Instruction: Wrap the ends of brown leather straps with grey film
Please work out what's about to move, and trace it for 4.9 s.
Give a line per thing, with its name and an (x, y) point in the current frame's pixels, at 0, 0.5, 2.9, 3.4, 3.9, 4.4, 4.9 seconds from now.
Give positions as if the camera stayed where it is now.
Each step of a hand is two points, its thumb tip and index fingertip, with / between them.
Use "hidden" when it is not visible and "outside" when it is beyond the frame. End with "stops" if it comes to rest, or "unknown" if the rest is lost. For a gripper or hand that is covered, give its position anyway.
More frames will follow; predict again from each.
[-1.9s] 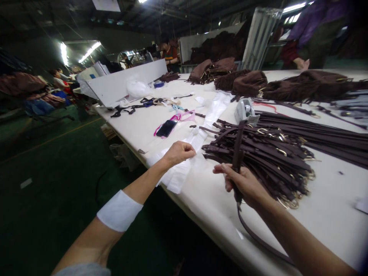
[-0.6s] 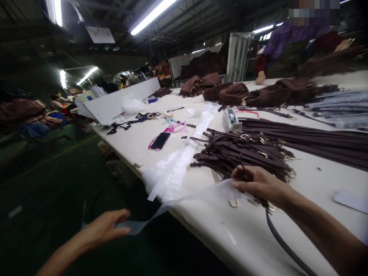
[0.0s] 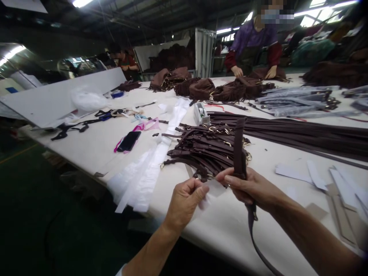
brown leather strap: (248, 199) (249, 209) hidden hidden hidden (249, 222) (245, 226)
translucent grey film sleeve: (210, 192) (212, 198) (207, 247) (207, 247) (208, 246) (223, 258) (225, 263)
left hand: (208, 186)/(203, 196) (220, 197)/(211, 189) (214, 246)/(210, 245) (214, 245)/(209, 243) (214, 242)/(209, 242) (226, 257)/(224, 254) (230, 262)/(225, 257)
right hand: (225, 177)/(218, 180) (219, 196)/(224, 195) unknown

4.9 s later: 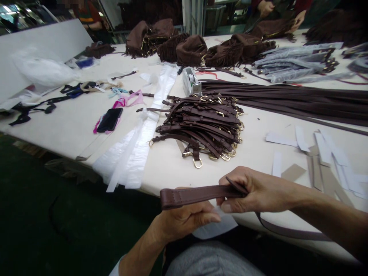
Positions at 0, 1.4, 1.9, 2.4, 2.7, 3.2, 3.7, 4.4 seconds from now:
brown leather strap: (236, 191) (250, 169) (254, 184) (236, 189) (236, 187) (235, 187) (233, 192) (227, 186)
translucent grey film sleeve: (215, 225) (194, 192) (196, 195) (207, 197) (203, 198) (202, 207) (213, 198) (214, 188)
left hand: (220, 224)/(215, 220) (201, 190)/(195, 179) (201, 193)/(194, 179) (211, 196)/(206, 181) (217, 207)/(206, 182) (208, 190)/(206, 194) (216, 192)/(217, 196) (213, 182)/(214, 186)
right hand: (227, 217)/(227, 212) (249, 171)/(248, 177) (255, 186)/(264, 196) (245, 185)/(249, 196) (244, 185)/(251, 195) (246, 184)/(251, 194) (243, 189)/(246, 199) (236, 187)/(237, 187)

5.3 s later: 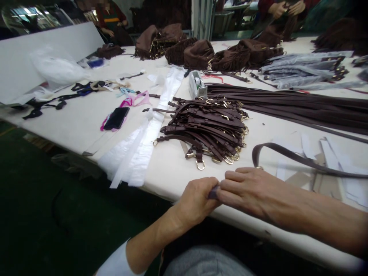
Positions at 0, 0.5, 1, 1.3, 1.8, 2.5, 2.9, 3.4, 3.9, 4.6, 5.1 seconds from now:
brown leather strap: (259, 150) (241, 164) (247, 156) (258, 154) (219, 170) (208, 164) (201, 162) (149, 149) (152, 182) (153, 178) (76, 180)
translucent grey film sleeve: (212, 195) (206, 194) (212, 196) (211, 192) (191, 186) (182, 200) (171, 202) (153, 202) (152, 182) (148, 174) (76, 180)
left hand: (223, 197)/(221, 199) (224, 204)/(213, 198) (229, 207)/(225, 192) (226, 204)/(221, 191) (218, 193)/(209, 181) (210, 185)/(202, 182) (203, 182)/(195, 181) (163, 141)/(161, 128) (80, 121)/(143, 121) unknown
right hand: (226, 201)/(227, 204) (224, 192)/(227, 186) (222, 193)/(220, 196) (224, 187)/(226, 190) (222, 170)/(226, 171) (230, 153)/(232, 152) (218, 147)/(221, 151) (157, 145)/(152, 119) (146, 156)/(144, 168) (147, 180)/(143, 183) (115, 187)/(116, 186)

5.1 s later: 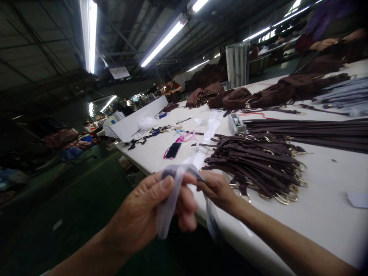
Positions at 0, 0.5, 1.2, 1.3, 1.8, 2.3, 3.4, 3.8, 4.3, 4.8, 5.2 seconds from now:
brown leather strap: (193, 173) (193, 180) (164, 151) (162, 144) (198, 178) (193, 148) (218, 192) (224, 212) (233, 214) (237, 210) (262, 217)
translucent grey film sleeve: (193, 173) (193, 180) (164, 151) (162, 144) (198, 178) (193, 148) (218, 192) (224, 212) (233, 214) (237, 210) (262, 217)
left hand: (176, 178)/(194, 183) (179, 173)/(193, 166) (132, 111)/(168, 111) (135, 103)/(163, 101) (205, 200)/(211, 178) (174, 132)/(212, 140) (229, 211)/(226, 198) (234, 236)/(222, 232) (222, 205)/(241, 240) (218, 188)/(226, 210) (263, 233)/(261, 227)
right hand: (194, 185)/(190, 188) (235, 222)/(224, 199) (179, 178)/(172, 187) (181, 193)/(180, 180) (251, 188)/(249, 208) (218, 172)/(204, 169) (244, 199)/(243, 216) (256, 226)/(260, 225) (257, 222)/(237, 226) (261, 224)/(253, 223) (268, 231)/(269, 229)

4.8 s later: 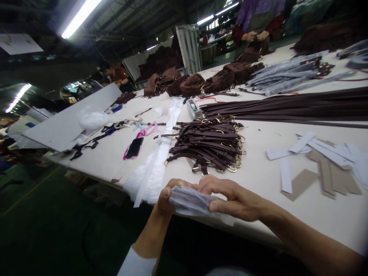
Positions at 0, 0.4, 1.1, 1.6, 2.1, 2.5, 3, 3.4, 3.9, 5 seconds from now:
brown leather strap: (191, 201) (218, 191) (222, 188) (217, 182) (213, 181) (208, 169) (206, 170) (208, 177) (209, 179) (209, 181)
translucent grey film sleeve: (191, 201) (218, 191) (222, 188) (217, 182) (213, 181) (209, 169) (207, 169) (208, 177) (209, 179) (209, 181)
white and tan paper strip: (286, 175) (286, 175) (286, 175) (286, 175) (282, 167) (233, 181) (216, 179) (214, 188) (213, 183) (214, 191)
left hand: (168, 185)/(184, 203) (220, 205)/(219, 200) (222, 197)/(226, 195) (219, 194)/(222, 191) (216, 191)/(217, 187) (207, 176)/(208, 175) (207, 176)/(210, 176) (213, 186)/(214, 184) (215, 191)/(217, 188) (218, 193)/(215, 185)
right hand: (211, 208)/(206, 208) (223, 202)/(224, 199) (246, 192)/(238, 182) (292, 172)/(276, 171) (285, 169)/(288, 174) (250, 190)/(241, 185) (225, 185)/(216, 179) (225, 198)/(214, 194) (223, 189)/(218, 193) (215, 189)/(217, 190)

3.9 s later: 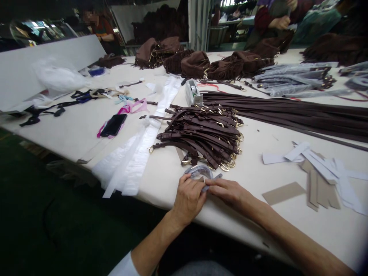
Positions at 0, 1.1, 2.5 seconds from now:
white and tan paper strip: (204, 182) (203, 191) (208, 192)
right hand: (215, 191)/(207, 194) (206, 190)/(207, 191) (214, 190)/(209, 193)

